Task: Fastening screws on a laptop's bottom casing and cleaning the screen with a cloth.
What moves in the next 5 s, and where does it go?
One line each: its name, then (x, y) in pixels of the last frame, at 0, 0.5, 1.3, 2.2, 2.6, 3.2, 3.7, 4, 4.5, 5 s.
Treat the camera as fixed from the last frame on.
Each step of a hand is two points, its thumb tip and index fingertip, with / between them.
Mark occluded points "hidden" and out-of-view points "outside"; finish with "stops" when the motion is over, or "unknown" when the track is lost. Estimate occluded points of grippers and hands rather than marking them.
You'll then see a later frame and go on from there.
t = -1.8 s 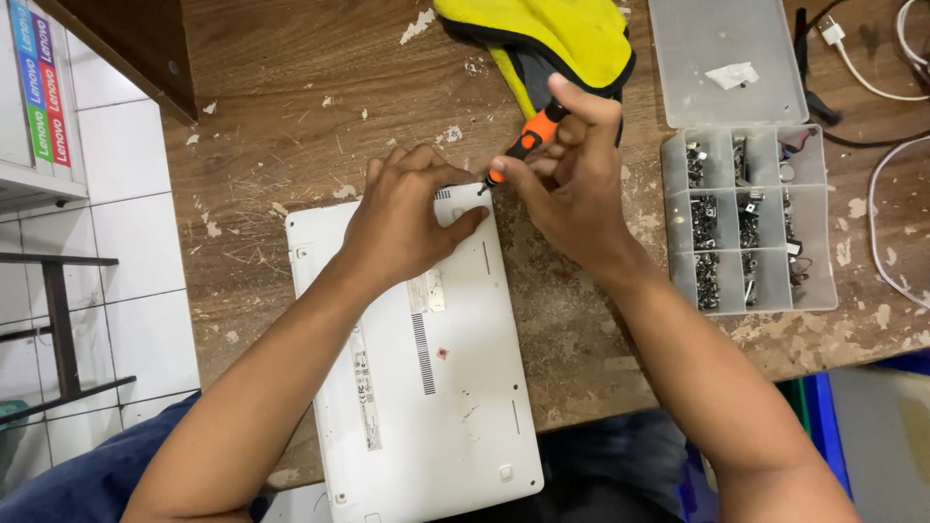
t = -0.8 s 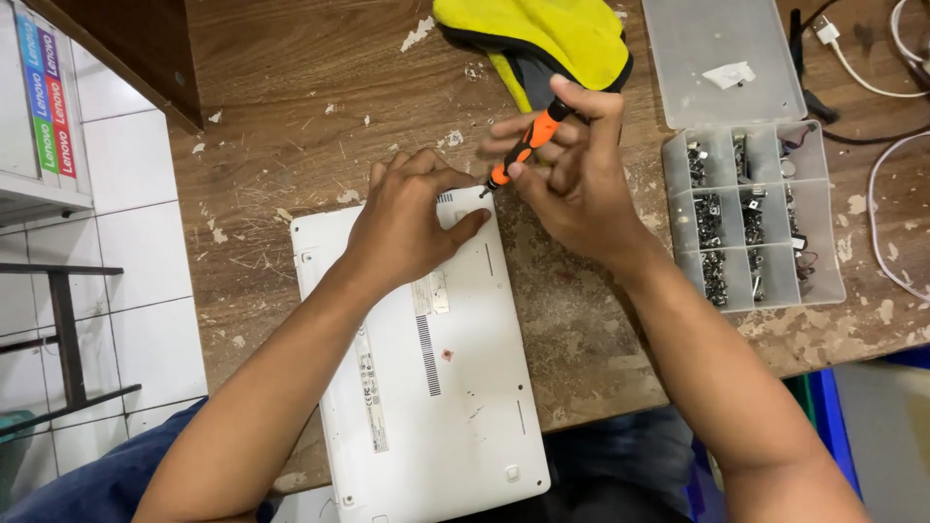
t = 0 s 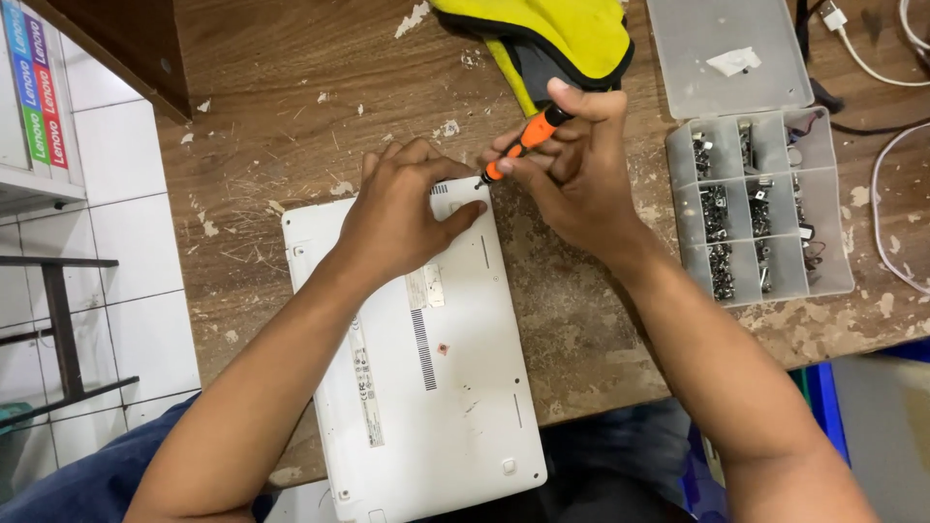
left hand: (485, 212)/(480, 173) (485, 212)/(477, 172) (486, 211)/(477, 175) (483, 210)/(480, 174) (485, 210)/(477, 173) (480, 207)/(481, 174) (483, 207)/(483, 174) (482, 211)/(480, 177) (481, 207)/(482, 174) (462, 202)/(479, 172)

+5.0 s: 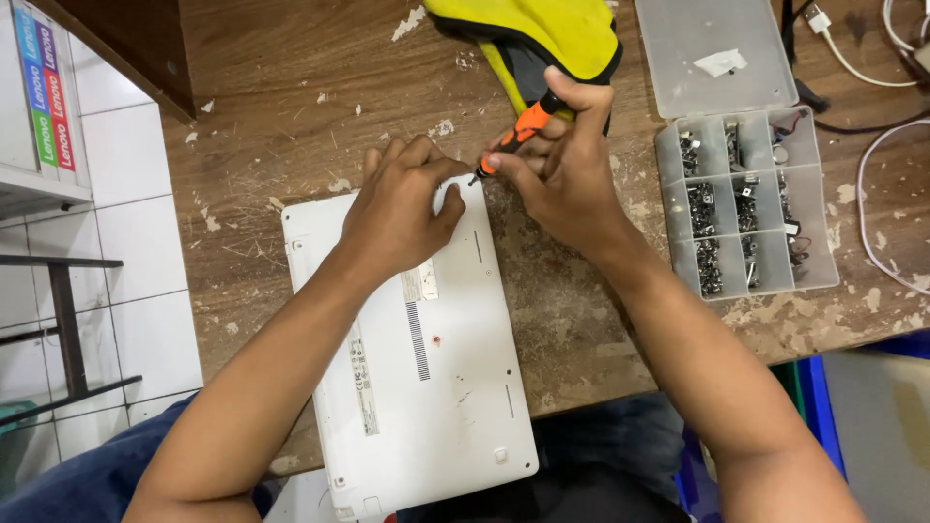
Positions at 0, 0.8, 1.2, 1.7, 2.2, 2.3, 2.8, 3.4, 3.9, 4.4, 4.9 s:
white laptop: (411, 343) (413, 349) (413, 349) (416, 350) (414, 351) (416, 351) (395, 356) (324, 382) (338, 344) (330, 354) (318, 365)
orange and black screwdriver: (522, 131) (538, 180) hidden hidden hidden hidden hidden hidden hidden hidden (526, 222)
left hand: (456, 201)/(473, 171) (480, 214)/(479, 186) (467, 193)/(474, 186) (470, 189)/(479, 179) (480, 178)/(462, 209) (487, 178)/(462, 210) (395, 124)/(349, 169) (90, 142)/(143, 182) unknown
right hand: (492, 165)/(539, 94) (513, 173)/(504, 137) (499, 208)/(498, 206) (501, 203)/(493, 208) (505, 205)/(495, 205) (505, 203)/(498, 203) (490, 200)/(467, 187) (486, 205)/(471, 184) (485, 201)/(472, 182) (481, 197)/(463, 186) (456, 216)/(451, 186)

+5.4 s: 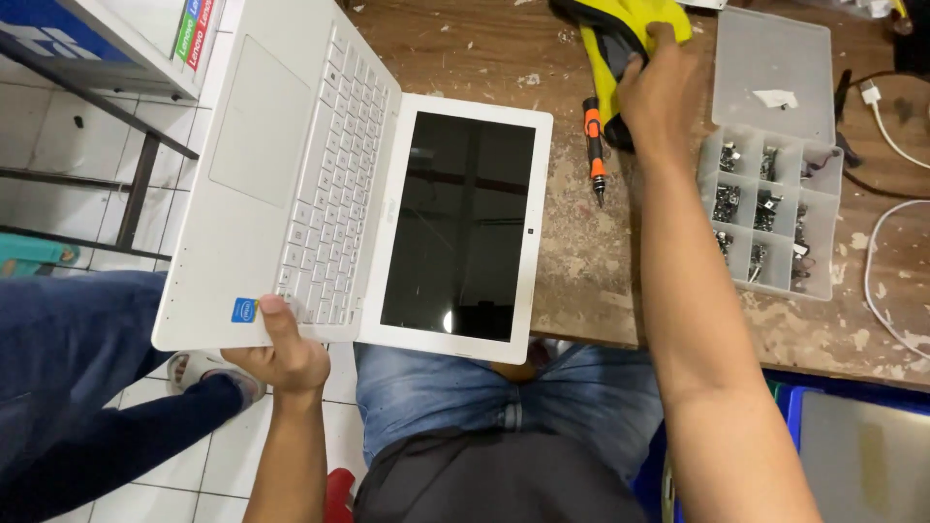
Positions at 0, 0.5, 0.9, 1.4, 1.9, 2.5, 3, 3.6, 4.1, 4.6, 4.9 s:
white laptop: (375, 215) (375, 204) (379, 201) (381, 204) (382, 203) (377, 204) (372, 173) (374, 171) (372, 169) (373, 167) (376, 174)
yellow and grey cloth: (625, 44) (578, 73) (532, 125) (473, 157) (488, 144) (525, 203) (501, 123) (504, 226) (445, 154) (473, 60) (529, 67)
left hand: (270, 297)/(203, 281) (295, 277)/(216, 254) (349, 312)/(345, 272) (353, 309)/(352, 298) (348, 315)/(347, 320) (345, 308)/(332, 282) (347, 263)/(294, 224) (367, 262)/(320, 230) (364, 278)/(325, 227) (350, 278)/(340, 245) (351, 277)/(345, 248)
right hand: (644, 57)/(658, 25) (608, 47)/(587, 30) (462, 158)/(469, 110) (426, 228)/(402, 194) (455, 211)/(422, 169) (503, 281)/(466, 239) (442, 191)/(429, 144) (489, 322)/(462, 297) (430, 231)/(384, 200) (436, 107)/(413, 60) (481, 107)/(466, 63)

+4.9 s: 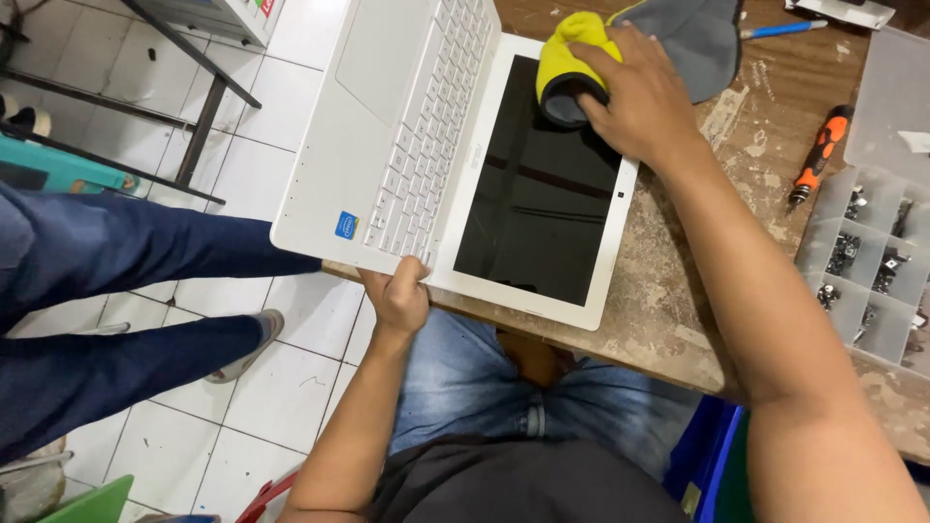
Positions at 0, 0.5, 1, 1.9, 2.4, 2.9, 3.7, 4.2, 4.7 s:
white laptop: (458, 157) (457, 152) (451, 152) (456, 154) (461, 150) (464, 158) (552, 158) stops
yellow and grey cloth: (639, 55) (573, 70) (531, 216) (551, 142) (595, 182) (536, 188) (761, 83) (731, 71) (730, 91)
left hand: (415, 262)/(414, 232) (415, 264)/(414, 259) (419, 262)/(387, 203) (422, 259)/(405, 214) (398, 236)/(325, 180) (414, 245)/(352, 167) (520, 275)/(616, 252) (537, 301)/(594, 282) (536, 306)/(587, 291)
right hand: (578, 95)/(571, 43) (506, 122)/(493, 67) (507, 313)/(457, 269) (490, 227)/(465, 165) (551, 285)/(501, 225) (503, 286)/(454, 229) (640, 97)/(661, 45) (739, 89)/outside (770, 59)/(769, 16)

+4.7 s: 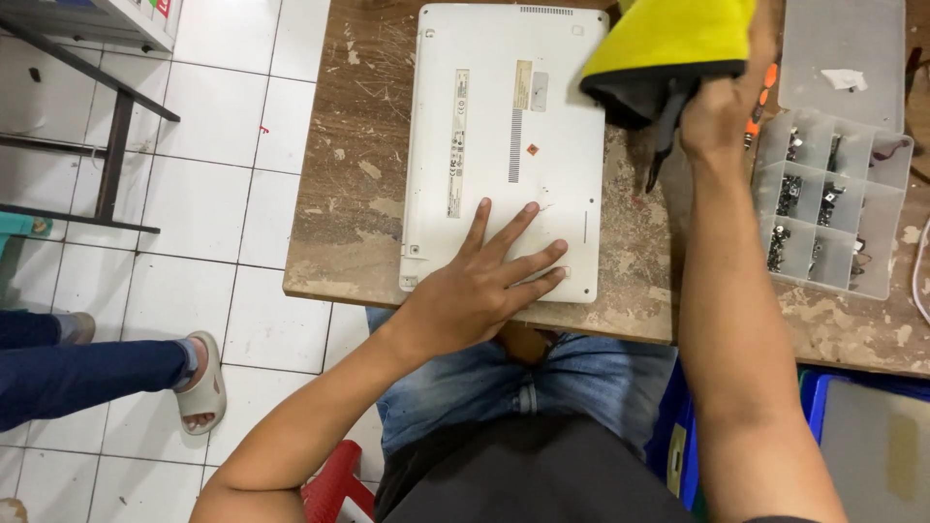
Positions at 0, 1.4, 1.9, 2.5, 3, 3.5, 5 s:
white laptop: (506, 153) (507, 148) (535, 106) stops
orange and black screwdriver: (760, 105) (760, 105) (760, 105) (758, 103) (844, 196) outside outside
yellow and grey cloth: (671, 58) (577, 169) (641, 84) (638, 94) stops
left hand: (517, 298)/(565, 277) (471, 285)/(415, 227) (517, 246)/(486, 201) (538, 247)/(531, 219) (738, 282)/(755, 259) (793, 296)/(818, 241) (853, 263)/(852, 224)
right hand: (707, 25)/outside (544, 269)/(505, 206) (605, 120)/(602, 45) (741, 151)/(745, 110) (851, 192)/(853, 178) outside outside

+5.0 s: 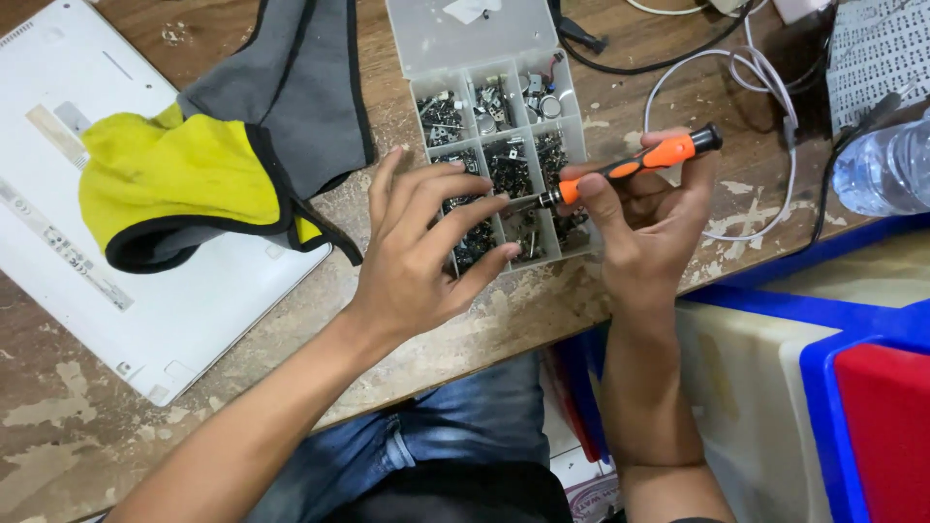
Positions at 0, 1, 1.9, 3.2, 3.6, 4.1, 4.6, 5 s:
orange and black screwdriver: (625, 169) (613, 170) (187, 335) outside (18, 445) (224, 327) (511, 241) (644, 208)
left hand: (520, 251)/(503, 204) (516, 243)/(498, 213) (213, 410)/(137, 381) (145, 418)/(132, 400) (143, 430)/(106, 401) (193, 389)/(191, 400) (405, 290)/(392, 300) (481, 255)/(464, 250)
right hand: (588, 171)/(641, 146) (590, 176)/(631, 149) (190, 362)/(151, 294) (64, 459)/outside (89, 428)/outside (233, 344)/(255, 272) (489, 258)/(603, 201) (616, 215)/(760, 187)

